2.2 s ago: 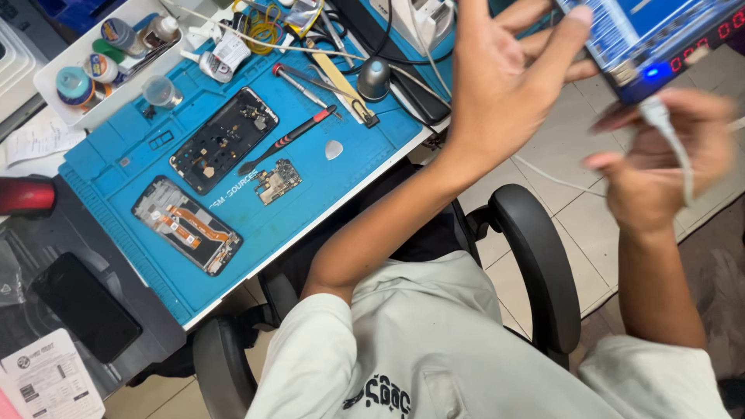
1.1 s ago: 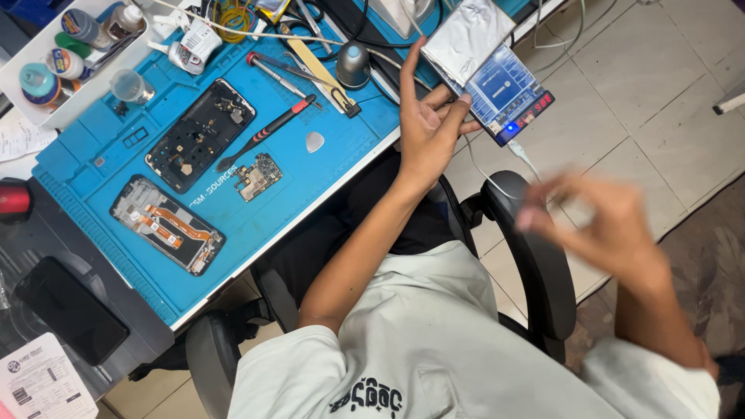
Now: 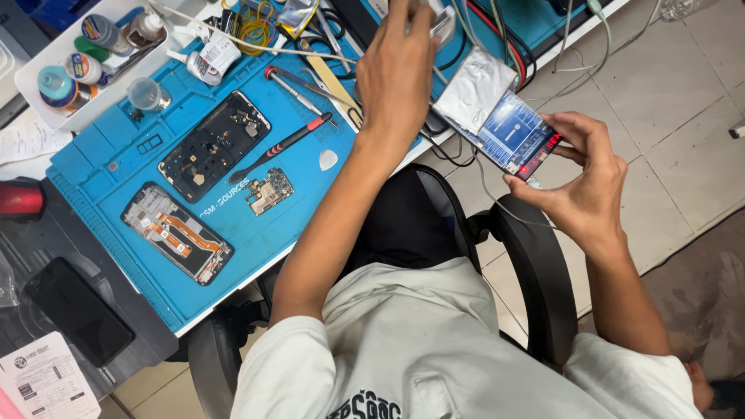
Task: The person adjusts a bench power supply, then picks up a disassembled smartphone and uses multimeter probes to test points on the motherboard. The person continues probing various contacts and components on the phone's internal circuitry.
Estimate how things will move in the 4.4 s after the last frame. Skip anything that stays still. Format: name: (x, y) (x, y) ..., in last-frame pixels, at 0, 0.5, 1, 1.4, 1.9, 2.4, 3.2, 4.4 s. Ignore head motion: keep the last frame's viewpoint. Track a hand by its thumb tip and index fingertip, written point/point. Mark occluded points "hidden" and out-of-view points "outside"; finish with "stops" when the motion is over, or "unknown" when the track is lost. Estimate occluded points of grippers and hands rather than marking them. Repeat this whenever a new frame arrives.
blue battery tester board with red display: (516, 134) (501, 105) (500, 99) (489, 103) stops
silver phone battery: (475, 90) (464, 59) (460, 53) (454, 56) (454, 54) stops
left hand: (435, 36)/(429, 3) (424, 36)/(415, 20) (393, 58)/(414, 14) (408, 31)/outside (435, 104)/(423, 93) (433, 125)/(435, 94) (429, 107)/(419, 68) (440, 120)/(451, 94)
right hand: (506, 173)/(558, 116) (490, 144)/(544, 86) (490, 137)/(545, 72) (473, 143)/(536, 67) (471, 140)/(535, 68) (471, 136)/(527, 68) (486, 63)/(464, 36) (511, 55)/(477, 41)

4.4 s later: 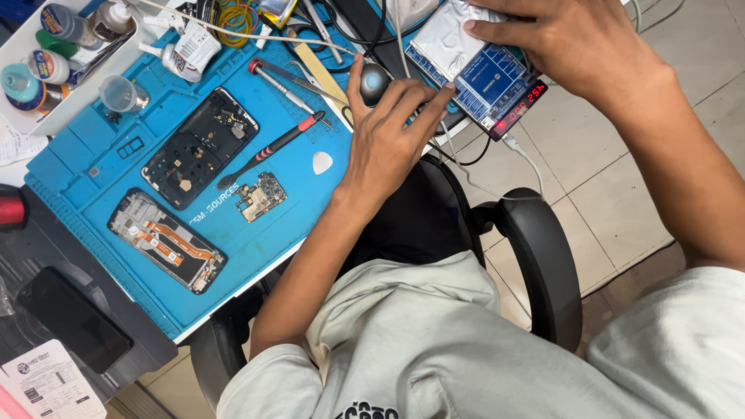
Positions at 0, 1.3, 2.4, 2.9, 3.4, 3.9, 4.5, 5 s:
left hand: (441, 114)/(453, 87) (439, 117)/(443, 112) (440, 113)/(452, 105) stops
right hand: (520, 41)/(483, 26) (504, 41)/(485, 32) (510, 50)/(482, 26) (507, 51)/(481, 29) (509, 52)/(481, 29) (511, 52)/(482, 30) (509, 47)/(485, 29) (506, 49)/(487, 33)

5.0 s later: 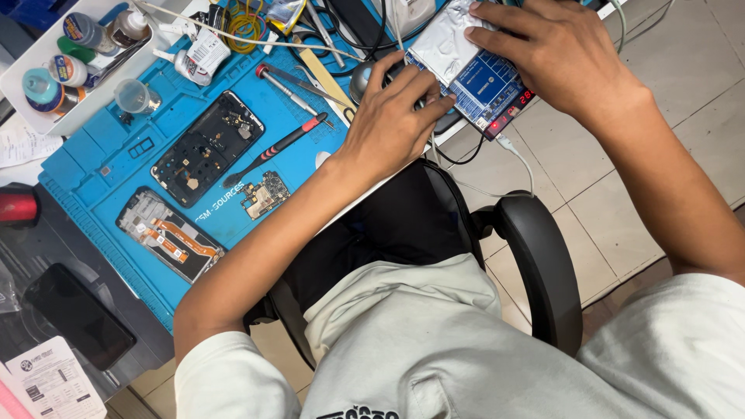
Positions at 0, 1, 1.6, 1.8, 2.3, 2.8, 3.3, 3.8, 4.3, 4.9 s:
silver phone battery: (447, 42) (449, 41) (453, 40) (454, 42) (432, 32) stops
phone frame with orange flex cables: (170, 235) (170, 235) (170, 235) (170, 235) (170, 235) (170, 235) (170, 235) (170, 235) (181, 241) (169, 252)
left hand: (440, 117)/(451, 103) (435, 105)/(446, 90) (434, 105)/(447, 90) (422, 107)/(436, 89) (315, 182)/(319, 163) (223, 265)/(218, 253) (109, 313)/(105, 300) (228, 283)/(115, 250) (255, 282)/(137, 234) (231, 286)/(96, 251)
right hand: (500, 50)/(482, 34) (502, 48)/(485, 34) (508, 45)/(489, 34) (512, 53)/(484, 37) (652, 119)/(667, 100) outside (106, 377)/(127, 387) (246, 228)/(251, 219) (213, 260)/(191, 237) (219, 255)/(195, 211)

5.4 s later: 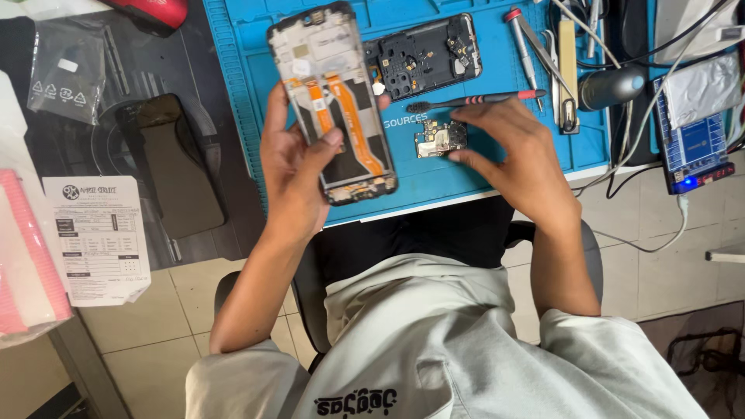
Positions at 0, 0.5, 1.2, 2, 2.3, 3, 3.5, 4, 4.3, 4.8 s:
phone frame with orange flex cables: (333, 105) (354, 120) (365, 130) (347, 83) (348, 96) (348, 130) (341, 131) (337, 130) (332, 130) (341, 132)
small phone motherboard: (440, 140) (461, 142) (395, 10) (394, 26) (401, 34) (338, 91) (328, 94) (319, 86) (320, 87) (327, 93)
left hand: (342, 133)/(315, 65) (357, 143)/(341, 84) (364, 144)/(353, 100) (342, 125)/(312, 84) (346, 126)/(321, 90) (350, 146)/(335, 108) (340, 136)/(333, 104) (319, 128)/(325, 123) stops
right hand: (455, 159)/(461, 119) (470, 157)/(465, 113) (414, 33)/outside (367, 47)/(375, 39) (379, 39)/(378, 42) (368, 80)/(355, 63) (349, 94)/(345, 74) (340, 90)/(330, 55) (340, 90)/(330, 52) (342, 101)/(339, 53)

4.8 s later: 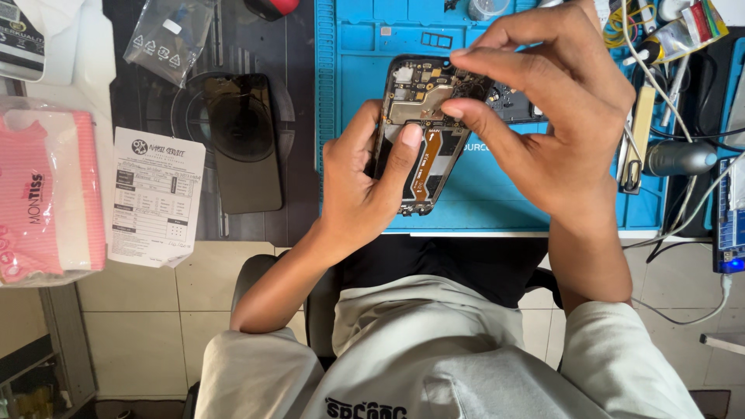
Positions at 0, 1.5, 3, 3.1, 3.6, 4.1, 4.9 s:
phone frame with orange flex cables: (427, 135) (482, 151) (527, 157) (528, 158) (473, 151) (395, 141) (402, 139)
small phone motherboard: (431, 95) (485, 136) (531, 139) (532, 140) (474, 125) (376, 94) (387, 93)
black phone rear housing with inner cover: (512, 104) (512, 104) (512, 104) (512, 104) (512, 104) (512, 104) (483, 99)
left hand: (415, 130)/(414, 122) (458, 159)/(448, 148) (515, 155)/(494, 155) (515, 157)/(496, 155) (483, 150)/(467, 126) (387, 122)/(393, 116) (398, 119)/(402, 108)
right hand: (448, 106)/(471, 62) (476, 155)/(543, 92) (538, 161)/(595, 104) (538, 160)/(593, 106) (488, 154)/(531, 92) (567, 117)/(577, 102) (505, 81)/(509, 63)

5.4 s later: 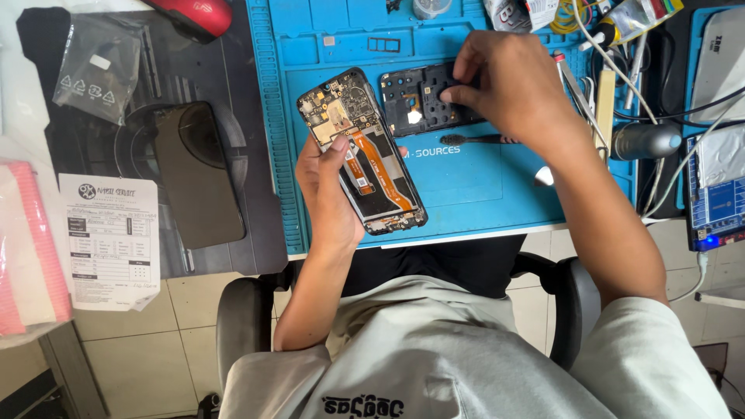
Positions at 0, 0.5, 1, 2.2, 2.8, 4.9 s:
phone frame with orange flex cables: (362, 151) (363, 152) (362, 152) (367, 150) (376, 175) (437, 262)
small phone motherboard: (339, 109) (340, 109) (339, 108) (344, 105) (356, 129) (430, 218)
black phone rear housing with inner cover: (433, 97) (425, 97) (425, 97) (423, 98) (421, 87) (421, 87)
left hand: (343, 139)/(353, 116) (343, 140)/(355, 119) (341, 140)/(353, 117) (333, 138)/(356, 115) (363, 141)/(372, 130) (413, 219)/(439, 222)
right hand: (432, 94)/(451, 65) (416, 100)/(444, 42) (414, 89)/(434, 51) (448, 103)/(445, 89) outside unknown

